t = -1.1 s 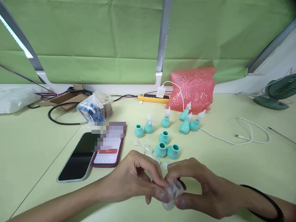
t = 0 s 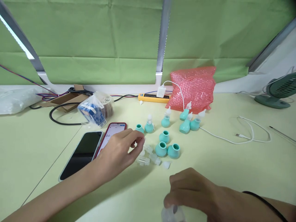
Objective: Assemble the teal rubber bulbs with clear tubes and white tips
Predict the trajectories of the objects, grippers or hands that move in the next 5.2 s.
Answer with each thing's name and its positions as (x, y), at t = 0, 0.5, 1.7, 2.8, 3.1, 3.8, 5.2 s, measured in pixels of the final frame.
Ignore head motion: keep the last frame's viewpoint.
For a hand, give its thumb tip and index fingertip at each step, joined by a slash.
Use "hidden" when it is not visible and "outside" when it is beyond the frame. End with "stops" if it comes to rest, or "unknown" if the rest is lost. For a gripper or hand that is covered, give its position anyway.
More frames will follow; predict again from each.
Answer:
teal rubber bulb: (166, 122) (166, 122) (166, 122) (179, 165) (180, 160) (178, 166) (173, 187)
clear plastic tube: (173, 214) (177, 168) hidden hidden hidden hidden hidden
clear plastic tube: (167, 115) (167, 115) (167, 115) (165, 162) (164, 158) (162, 149) (173, 168)
white nozzle tip: (168, 110) (168, 110) (168, 110) (154, 158) (149, 141) hidden hidden
left hand: (143, 143)/(144, 146) (143, 146)/(147, 147) (150, 146)/(155, 133) (159, 154)/(151, 172) (150, 137)/(149, 151) (161, 161)/(159, 154) (165, 173)/(174, 176)
right hand: (179, 219)/(171, 213) (182, 174)/(178, 169) (173, 126)/(168, 113) (178, 179)/(169, 182) (176, 170)/(168, 174) (169, 162)/(168, 150) (171, 188)/(185, 178)

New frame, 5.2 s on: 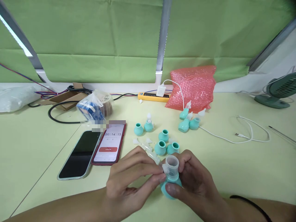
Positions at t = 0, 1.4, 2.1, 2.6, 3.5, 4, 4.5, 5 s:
teal rubber bulb: (171, 186) (171, 184) (169, 175) (170, 174) (177, 176) (173, 184) (172, 196) (187, 133)
clear plastic tube: (172, 167) (168, 161) (167, 157) (165, 156) (161, 168) (155, 180) (153, 178) (135, 153)
left hand: (163, 172)/(173, 175) (157, 168)/(160, 174) (159, 165)/(164, 165) (154, 162)/(156, 167) (156, 155)/(152, 163) (169, 187)/(153, 187) (161, 165)/(144, 188) (137, 159)/(135, 155)
right hand: (169, 187)/(184, 177) (169, 180)/(181, 176) (167, 173)/(180, 172) (169, 165)/(181, 164) (166, 181)/(167, 170) (161, 193)/(162, 190) (164, 205)/(164, 204) (180, 133)/(179, 131)

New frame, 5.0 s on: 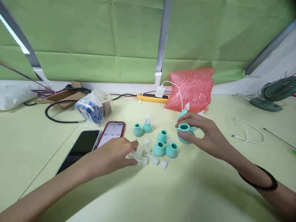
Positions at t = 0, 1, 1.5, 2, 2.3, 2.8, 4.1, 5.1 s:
teal rubber bulb: (185, 134) (179, 139) stops
teal rubber bulb: (193, 125) (193, 125) (193, 125) (200, 121) (206, 117) (194, 155) (191, 170) (178, 176)
clear plastic tube: (135, 154) (145, 138) hidden hidden hidden hidden hidden hidden
clear plastic tube: hidden hidden hidden hidden (199, 115) (167, 151) (169, 177) (162, 170)
white nozzle tip: (201, 113) hidden hidden hidden hidden (158, 151) hidden hidden
left hand: (137, 160)/(134, 155) (142, 139)/(145, 134) (143, 142)/(145, 137) (146, 147)/(146, 143) (147, 147)/(147, 143) (161, 161)/(162, 143) (151, 152)/(156, 145) (158, 171)/(162, 176)
right hand: (179, 133)/(178, 132) (181, 128)/(182, 128) (190, 113)/(190, 105) (194, 118)/(195, 117) (201, 120)/(201, 117) (197, 165)/(190, 154) (181, 184)/(178, 169) (171, 178)/(171, 176)

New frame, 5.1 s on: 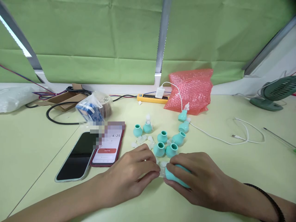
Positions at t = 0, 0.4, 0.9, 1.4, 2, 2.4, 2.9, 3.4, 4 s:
clear plastic tube: (162, 170) (163, 176) (164, 174) (162, 171) (161, 168) (161, 171) (163, 167) (162, 167) (165, 171)
left hand: (158, 171)/(162, 177) (150, 180)/(152, 184) (155, 177)/(159, 174) (151, 173)/(152, 179) (153, 176)/(154, 179) (151, 171)/(152, 177) (158, 172)/(164, 163) (154, 170)/(156, 171) (155, 160)/(157, 163)
right hand: (171, 178)/(171, 176) (173, 179)/(172, 182) (172, 182)/(173, 181) (173, 175)/(170, 177) (172, 176)/(168, 175) (171, 175)/(168, 175) (170, 174)/(172, 172) (168, 172)/(172, 172) (173, 178)/(177, 178)

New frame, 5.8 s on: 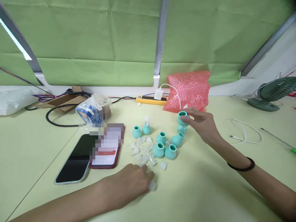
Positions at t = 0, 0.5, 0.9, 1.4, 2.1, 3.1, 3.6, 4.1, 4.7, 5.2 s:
teal rubber bulb: (184, 119) (173, 128) (172, 129) stops
teal rubber bulb: (182, 129) (182, 129) (182, 129) (182, 129) (173, 136) (169, 183) (175, 176) (179, 179) (177, 179) (177, 186)
clear plastic tube: (152, 185) (155, 177) stops
clear plastic tube: hidden hidden hidden hidden (168, 124) (151, 181) (155, 157) (156, 158) (156, 156) (155, 164)
white nozzle tip: hidden hidden hidden hidden (165, 115) (143, 143) hidden hidden hidden hidden
left hand: (146, 189)/(145, 187) (147, 177)/(150, 175) (147, 179)/(146, 182) (150, 184)/(148, 183) (154, 157)/(147, 152) (150, 142)/(148, 147) (151, 160)/(158, 151) (146, 175)/(157, 166) (142, 169)/(154, 163) (150, 196)/(151, 178)
right hand: (181, 117)/(180, 112) (173, 126)/(172, 124) (174, 125)/(173, 122) (180, 125)/(180, 126) (174, 145)/(167, 138) (179, 199)/(172, 206) (173, 190)/(168, 178) (178, 178)/(173, 169) (175, 183)/(173, 171) (174, 195)/(172, 183)

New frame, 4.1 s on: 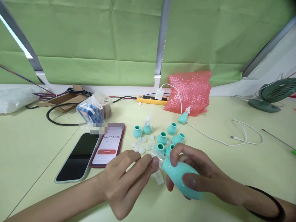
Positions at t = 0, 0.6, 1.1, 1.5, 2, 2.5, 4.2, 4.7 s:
teal rubber bulb: (183, 179) (182, 179) (181, 186) (181, 188) (182, 184) (182, 176) (194, 185) (187, 122)
clear plastic tube: (158, 158) (158, 156) (157, 164) (156, 165) (156, 163) (158, 156) (167, 216) (161, 173)
left hand: (147, 175)/(158, 166) (143, 168)/(156, 163) (152, 196)/(152, 178) (152, 196)/(152, 185) (152, 189)/(152, 179) (145, 180)/(156, 167) (156, 221)/(155, 217) (138, 172)/(148, 170)
right hand: (181, 178)/(175, 169) (177, 183)/(175, 171) (176, 195)/(174, 183) (176, 200)/(174, 185) (179, 186)/(177, 175) (181, 176)/(178, 168) (202, 199)/(198, 179) (185, 123)/(189, 115)

